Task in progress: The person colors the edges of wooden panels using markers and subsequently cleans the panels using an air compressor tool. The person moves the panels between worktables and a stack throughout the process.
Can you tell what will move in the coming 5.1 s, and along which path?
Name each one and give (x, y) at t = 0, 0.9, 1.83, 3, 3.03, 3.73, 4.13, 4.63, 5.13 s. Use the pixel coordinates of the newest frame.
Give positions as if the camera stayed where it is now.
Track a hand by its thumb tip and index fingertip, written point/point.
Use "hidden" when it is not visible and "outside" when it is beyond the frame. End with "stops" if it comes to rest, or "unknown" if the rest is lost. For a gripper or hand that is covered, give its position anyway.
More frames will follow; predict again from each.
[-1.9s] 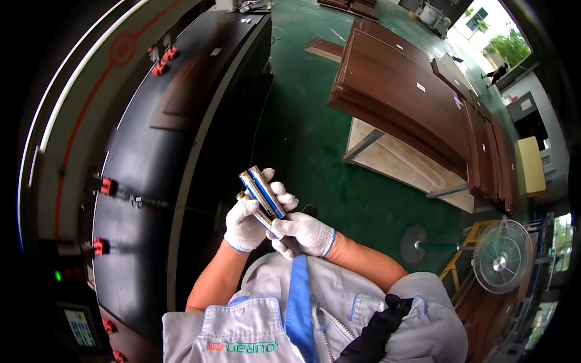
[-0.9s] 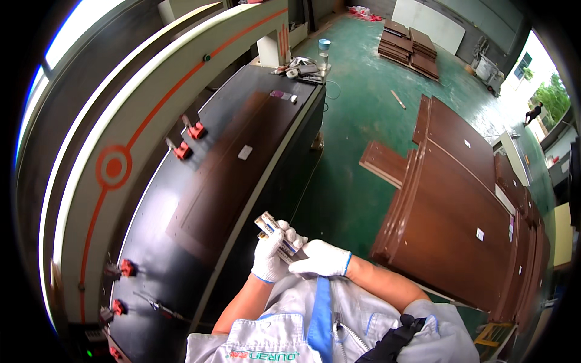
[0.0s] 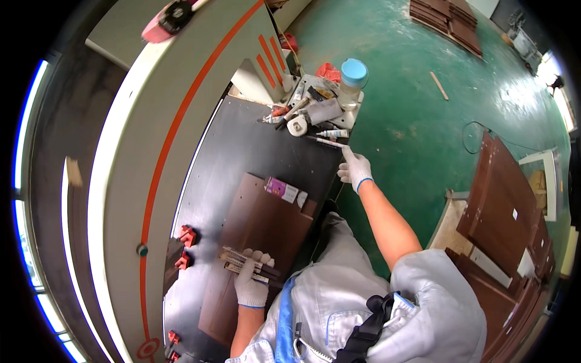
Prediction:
bunch of touch-up markers: (247, 265) (265, 219) (266, 209) (301, 94) (301, 94) (301, 94) hidden hidden hidden
white and blue marker with brown cap: (327, 142) (325, 137) (314, 135) (384, 181) (381, 186) outside outside (357, 356) (359, 349)
left hand: (250, 259)/(249, 251) (274, 215)/(270, 206) (275, 205)/(272, 198) (356, 192)/(350, 209) (352, 195)/(345, 212) (366, 320)/(358, 310) (429, 344)/(423, 333) (450, 323)/(451, 319) (454, 330)/(453, 320)
right hand: (344, 148)/(346, 157) (343, 149)/(344, 141) (339, 125)/(337, 129) (400, 175)/(395, 174) (399, 179)/(394, 178) outside outside/(358, 362) (364, 347)/(363, 344) (370, 339)/(367, 341)

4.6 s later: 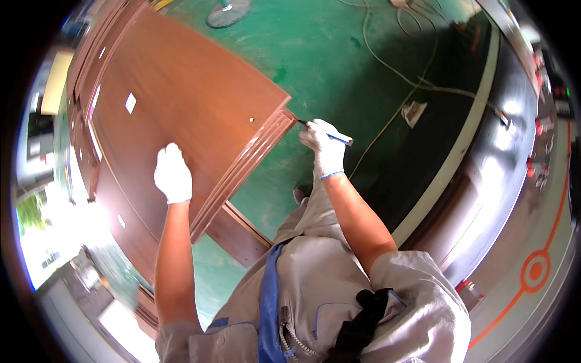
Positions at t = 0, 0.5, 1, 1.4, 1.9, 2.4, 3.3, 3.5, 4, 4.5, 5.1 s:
white and blue marker with brown cap: (329, 133) (318, 139) (315, 140) (314, 139) (314, 140) (314, 138) (301, 129) (305, 114) (302, 123) (323, 141) (222, 166)
left hand: (174, 149)/(176, 149) (165, 147)/(170, 154) (166, 147)/(171, 155) (165, 149)/(170, 156) (166, 149)/(170, 155) (166, 149)/(171, 155) (167, 147)/(171, 156) (167, 148)/(171, 156) (167, 147)/(172, 157) (171, 143)/(175, 149) (232, 229)/(221, 222)
right hand: (313, 127)/(314, 130) (301, 133)/(306, 124) (297, 135)/(303, 125) (297, 135)/(302, 125) (296, 136)/(301, 126) (297, 134)/(301, 125) (282, 134)/(289, 137) (285, 120)/(296, 125) (287, 123)/(295, 131) (322, 125)/(311, 139) (224, 168)/(221, 168)

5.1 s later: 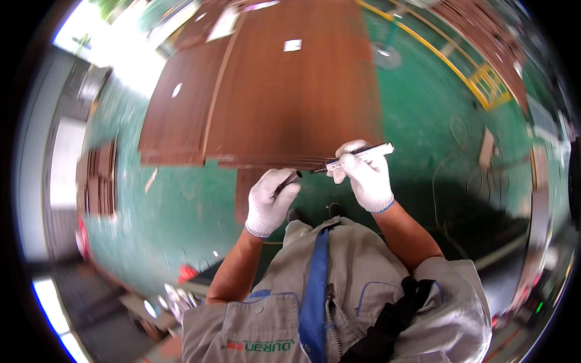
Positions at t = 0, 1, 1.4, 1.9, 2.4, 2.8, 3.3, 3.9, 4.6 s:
white and blue marker with brown cap: (356, 158) (199, 277) (196, 289) (192, 328) (193, 327) (191, 326) hidden hidden hidden
left hand: (294, 187)/(294, 177) (223, 292)/(219, 285) (212, 301)/(210, 298) (203, 329)/(206, 334) (209, 326)/(206, 330) (209, 327)/(205, 329) (206, 328)/(202, 331) (213, 333)/(210, 334) (213, 333)/(210, 334)
right hand: (346, 157)/(342, 155) (200, 273)/(202, 274) (201, 284)/(208, 282) (237, 261)/(245, 256) (242, 258)/(248, 253) (246, 260)/(251, 254) stops

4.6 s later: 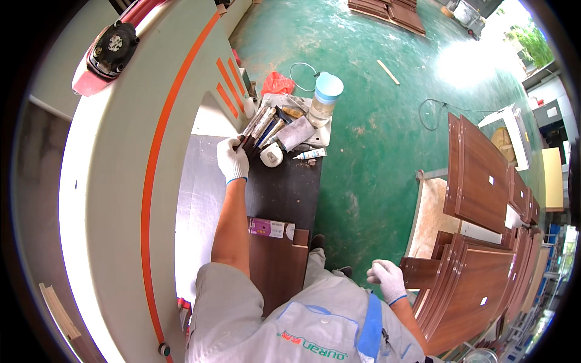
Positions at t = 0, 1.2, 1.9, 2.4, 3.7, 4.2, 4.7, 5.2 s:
white and blue marker with dark cap: (253, 123) (465, 343) (379, 341) (383, 336) stops
left hand: (238, 147)/(237, 143) (437, 295)/(439, 291) (466, 294)/(467, 289) stops
right hand: (377, 266)/(374, 264) (460, 336)/(458, 331) (382, 337)/(380, 335) (388, 333)/(386, 333) stops

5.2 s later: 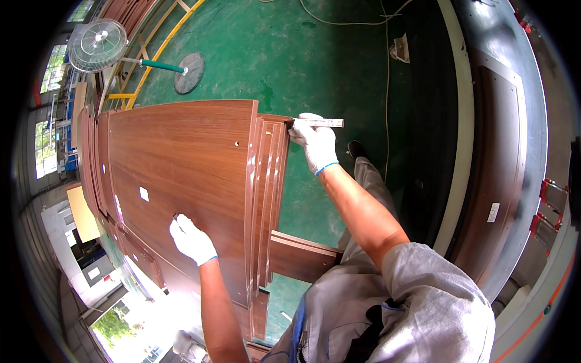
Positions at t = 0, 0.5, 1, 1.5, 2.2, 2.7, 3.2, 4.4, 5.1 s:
white and blue marker with dark cap: (317, 123) (299, 135) (299, 135) (326, 123) (227, 210) (348, 344) (441, 334) hidden hidden
left hand: (180, 217)/(183, 217) (180, 217)/(183, 218) (181, 218)/(184, 218) (201, 210)/(196, 206) (282, 254)/(261, 255) (371, 330)/(370, 323) (445, 328)/(449, 323) (304, 4)/outside outside
right hand: (299, 122)/(302, 116) (286, 133)/(300, 116) (289, 127)/(304, 114) (307, 127)/(307, 133) (223, 233)/(234, 235) (328, 312)/(330, 305) (330, 311)/(331, 304) outside/(476, 9) outside

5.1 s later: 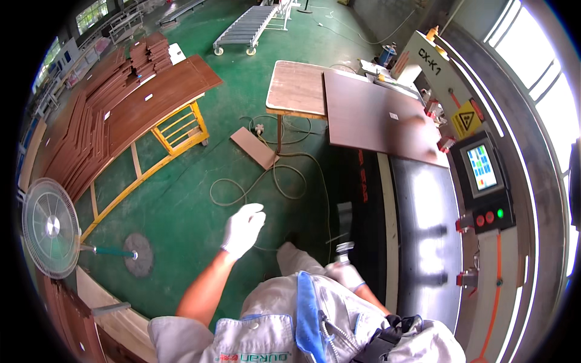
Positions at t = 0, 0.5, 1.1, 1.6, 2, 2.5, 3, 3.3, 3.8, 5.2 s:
air blow gun with hose: (344, 250) (409, 214) (379, 193) (416, 188) (426, 187) stops
large brown wooden panel with white label: (381, 118) (368, 109) (343, 115) (323, 133) (333, 121) (311, 122) (237, 271) outside outside outside
left hand: (261, 218)/(259, 210) (332, 154)/(324, 153) (272, 144)/(271, 148) (223, 142)/(218, 156) (222, 137)/(216, 153) (205, 154)/(195, 175) outside outside outside (135, 331)/(123, 329)
right hand: (333, 267)/(333, 268) (399, 227)/(389, 238) (368, 208)/(365, 221) (408, 198)/(406, 208) (402, 183)/(413, 186) (397, 136)/(402, 146) (283, 136)/(284, 133) (180, 219)/(177, 207) (126, 348)/(121, 336) (219, 266)/(227, 255)

